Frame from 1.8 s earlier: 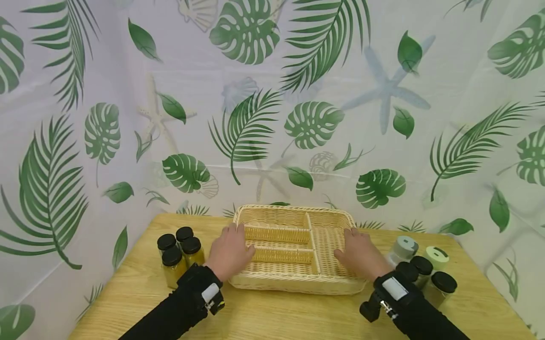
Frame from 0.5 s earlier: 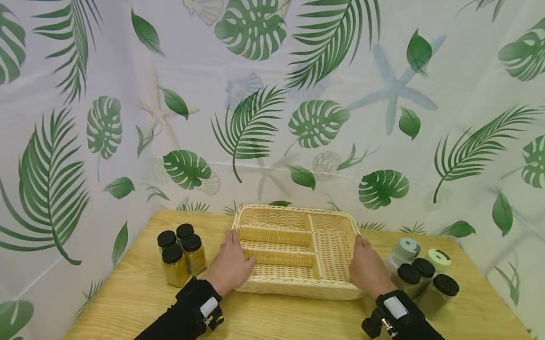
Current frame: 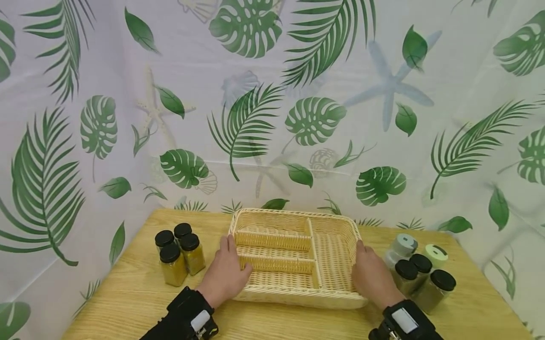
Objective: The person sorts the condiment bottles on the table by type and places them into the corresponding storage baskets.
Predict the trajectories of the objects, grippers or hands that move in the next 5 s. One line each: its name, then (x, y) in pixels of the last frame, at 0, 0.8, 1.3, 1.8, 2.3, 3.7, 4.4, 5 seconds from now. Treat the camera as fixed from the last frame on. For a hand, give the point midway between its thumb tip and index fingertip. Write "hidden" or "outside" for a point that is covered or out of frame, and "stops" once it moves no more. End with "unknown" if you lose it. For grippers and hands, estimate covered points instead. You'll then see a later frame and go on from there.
woven divided basket: (295, 258) (296, 274) (297, 282) stops
left hand: (252, 241) (250, 256) (248, 263) stops
right hand: (359, 244) (362, 260) (364, 267) (366, 269) (364, 269) (388, 228) (393, 233) (391, 259)

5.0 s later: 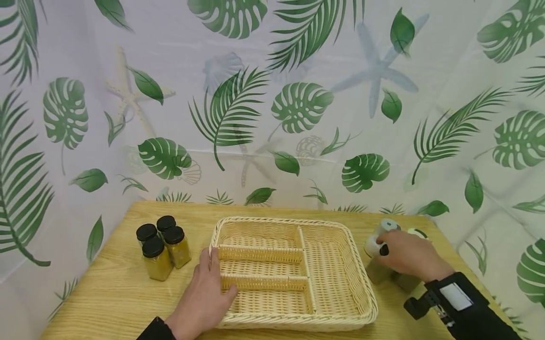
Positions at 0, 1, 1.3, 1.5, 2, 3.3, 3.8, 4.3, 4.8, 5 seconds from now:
black-lidded brown spice jar: (381, 264) (375, 240) (359, 227) (339, 221) (295, 219) (237, 231) stops
right hand: (376, 245) (379, 227) (361, 214) (343, 210) (299, 209) (246, 222) (245, 223) (243, 218) (254, 216) (261, 215)

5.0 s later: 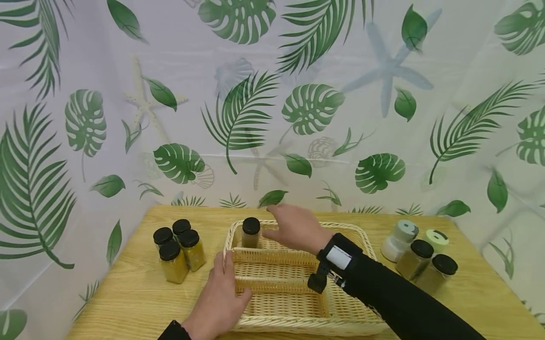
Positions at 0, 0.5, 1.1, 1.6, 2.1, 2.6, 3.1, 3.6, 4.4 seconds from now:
black-lidded brown spice jar: (415, 260) (415, 260) (415, 260) (415, 260) (415, 260) (414, 258) (413, 258) (411, 259) (408, 250)
right hand: (274, 218) (313, 225) (360, 228) (389, 233) (406, 236) (412, 242) (412, 241) (413, 240) (411, 232)

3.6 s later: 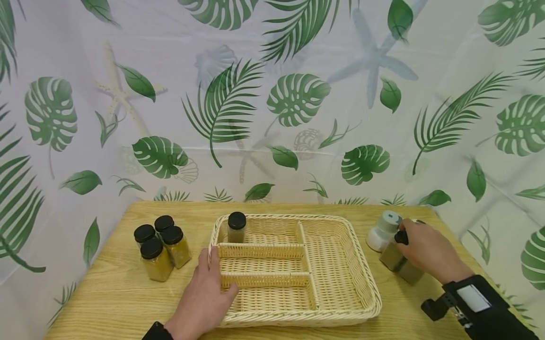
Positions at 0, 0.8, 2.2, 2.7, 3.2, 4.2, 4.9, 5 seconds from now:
black-lidded brown spice jar: (394, 252) (393, 244) (344, 220) (312, 216) (285, 219) (261, 229) stops
right hand: (396, 231) (395, 223) (347, 203) (316, 202) (291, 206) (268, 218) stops

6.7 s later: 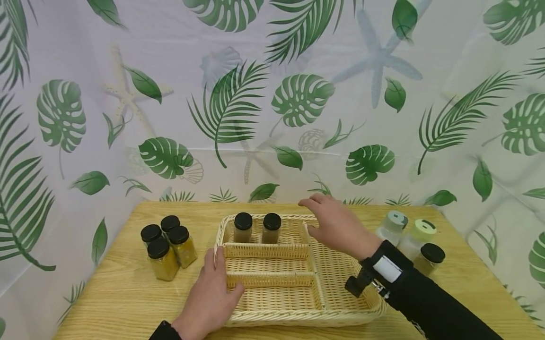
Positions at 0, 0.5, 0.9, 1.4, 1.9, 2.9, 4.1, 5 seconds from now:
black-lidded brown spice jar: (427, 260) (427, 260) (427, 260) (427, 260) (427, 260) (423, 264) (393, 227) (332, 216)
right hand: (309, 212) (350, 213) (376, 218) (402, 231) (415, 242) (416, 246) (389, 212) (331, 204)

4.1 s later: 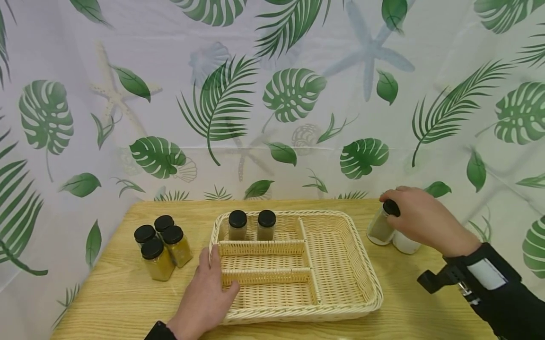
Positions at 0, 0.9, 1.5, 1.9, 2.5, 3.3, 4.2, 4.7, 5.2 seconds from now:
black-lidded brown spice jar: (383, 221) (323, 212) (297, 214) (288, 223) (290, 227) stops
right hand: (383, 205) (325, 200) (301, 201) (293, 209) (293, 218) (292, 217) (327, 208) (359, 208) (381, 207)

